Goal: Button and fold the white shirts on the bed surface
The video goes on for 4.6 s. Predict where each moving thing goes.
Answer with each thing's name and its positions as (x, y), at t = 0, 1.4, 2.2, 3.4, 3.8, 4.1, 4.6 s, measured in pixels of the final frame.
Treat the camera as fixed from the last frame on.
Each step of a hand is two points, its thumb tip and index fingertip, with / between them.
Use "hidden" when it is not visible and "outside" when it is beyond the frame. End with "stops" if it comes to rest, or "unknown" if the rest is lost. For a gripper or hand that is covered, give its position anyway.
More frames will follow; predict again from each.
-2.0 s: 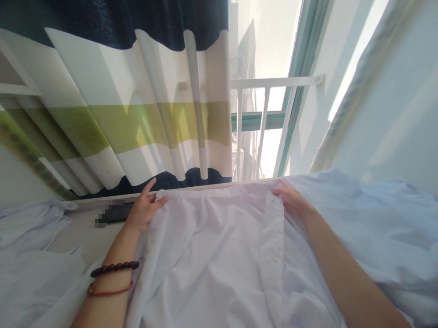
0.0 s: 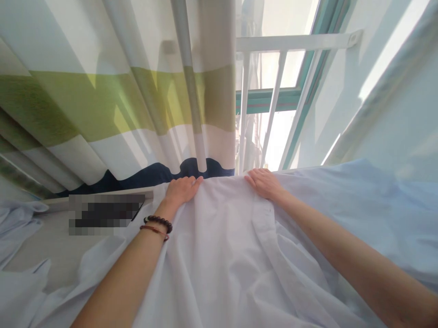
white button-up shirt: (224, 255) (220, 254) (213, 309) (225, 278) (224, 273) (231, 287) outside
left hand: (202, 179)/(195, 187) (205, 177)/(197, 187) (138, 280)/(120, 289) (199, 259)/(191, 222) (158, 233)/(164, 215) outside unknown
right hand: (246, 177)/(249, 180) (233, 177)/(239, 180) (264, 246)/(279, 252) (321, 262)/(301, 254) (339, 246)/(322, 240) (341, 279)/(330, 279) unknown

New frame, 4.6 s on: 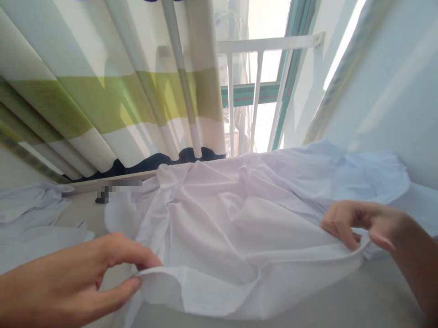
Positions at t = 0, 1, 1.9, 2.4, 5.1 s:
white button-up shirt: (229, 237) (227, 231) (223, 217) (221, 227) (219, 249)
right hand: (375, 243)/(353, 257) (254, 162)/(258, 157) (240, 159)/(243, 150) (240, 177)/(239, 168) (285, 225)/(289, 222)

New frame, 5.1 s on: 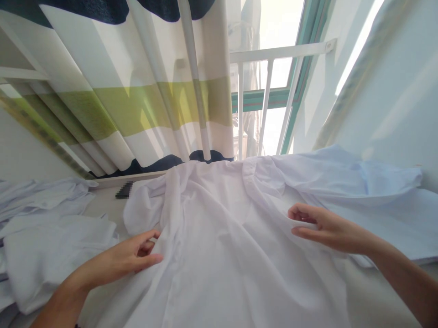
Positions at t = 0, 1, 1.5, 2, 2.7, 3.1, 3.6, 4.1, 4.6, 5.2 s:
white button-up shirt: (226, 246) (223, 247) (229, 243) (226, 246) (217, 249) (216, 251) (220, 248) (217, 249) (218, 250) (232, 252)
left hand: (162, 252)/(164, 248) (176, 262)/(168, 278) (205, 270)/(221, 262) (180, 236)/(192, 227) (173, 283)/(152, 297) (145, 302)/(146, 298) outside outside (200, 290)/(198, 306) (228, 238)/(214, 256)
right hand: (290, 228)/(295, 225) (275, 255)/(259, 225) (291, 267)/(280, 254) (233, 284)/(241, 270) (264, 293)/(277, 299) (272, 297)/(283, 301) (245, 273)/(268, 277) (251, 277)/(271, 285) (249, 284)/(255, 281) (273, 263)/(275, 263)

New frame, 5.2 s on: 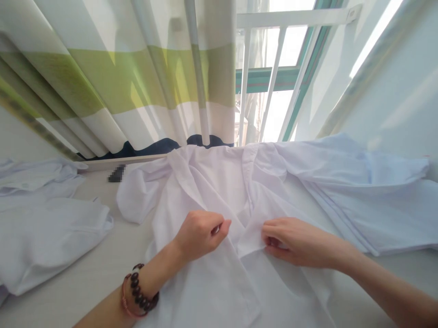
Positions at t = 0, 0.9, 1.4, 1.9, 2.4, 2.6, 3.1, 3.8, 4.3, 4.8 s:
white button-up shirt: (231, 237) (238, 236) (241, 233) (234, 230) (239, 233) (236, 229) (236, 223) (225, 229) (240, 230) (239, 228)
left hand: (227, 223)/(213, 240) (229, 235)/(239, 234) (227, 227)/(226, 230) (222, 217)/(219, 223) (239, 220)/(231, 232) (233, 218)/(218, 245) (226, 214)/(224, 223) (180, 194)/(174, 182) (235, 225)/(219, 251) (222, 219)/(216, 235)
right hand: (273, 248)/(275, 248) (283, 265)/(279, 252) (280, 247)/(294, 260) (266, 241)/(281, 247) (265, 243)/(283, 248) (265, 223)/(287, 229) (253, 259)/(253, 260) (251, 256)/(254, 261) (251, 231)/(253, 237) (259, 232)/(260, 229)

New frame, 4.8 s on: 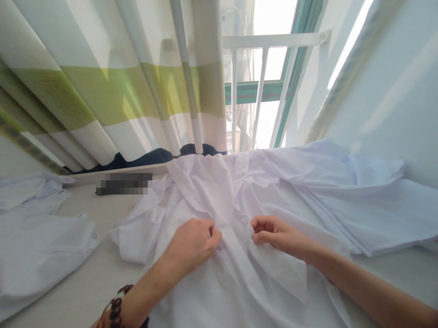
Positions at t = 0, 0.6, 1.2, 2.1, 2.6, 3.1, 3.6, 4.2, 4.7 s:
white button-up shirt: (233, 239) (238, 231) (235, 232) (237, 235) (238, 236) (239, 235) (240, 236) stops
left hand: (215, 230)/(210, 247) (237, 233)/(232, 234) (234, 231)/(229, 232) (232, 240)/(223, 230) (241, 243)/(232, 235) (242, 246)/(235, 242) (240, 252)/(242, 246) (245, 249)/(240, 248) (244, 250)/(238, 252)
right hand: (253, 242)/(254, 239) (264, 238)/(250, 225) (248, 259)/(255, 249) (247, 232)/(238, 229) (244, 245)/(232, 233) (241, 239)/(239, 250) (240, 240)/(242, 252) (243, 242)/(255, 250) (245, 250)/(248, 251)

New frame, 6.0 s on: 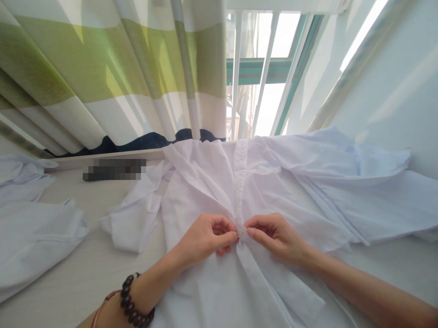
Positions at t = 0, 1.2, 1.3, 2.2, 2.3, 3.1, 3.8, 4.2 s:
right hand: (246, 231)/(243, 240) (244, 240)/(256, 244) (244, 242)/(257, 246) (247, 243)/(246, 245) (246, 242)/(248, 246) (239, 237)/(240, 240) (244, 238)/(250, 253) (240, 238)/(251, 242)

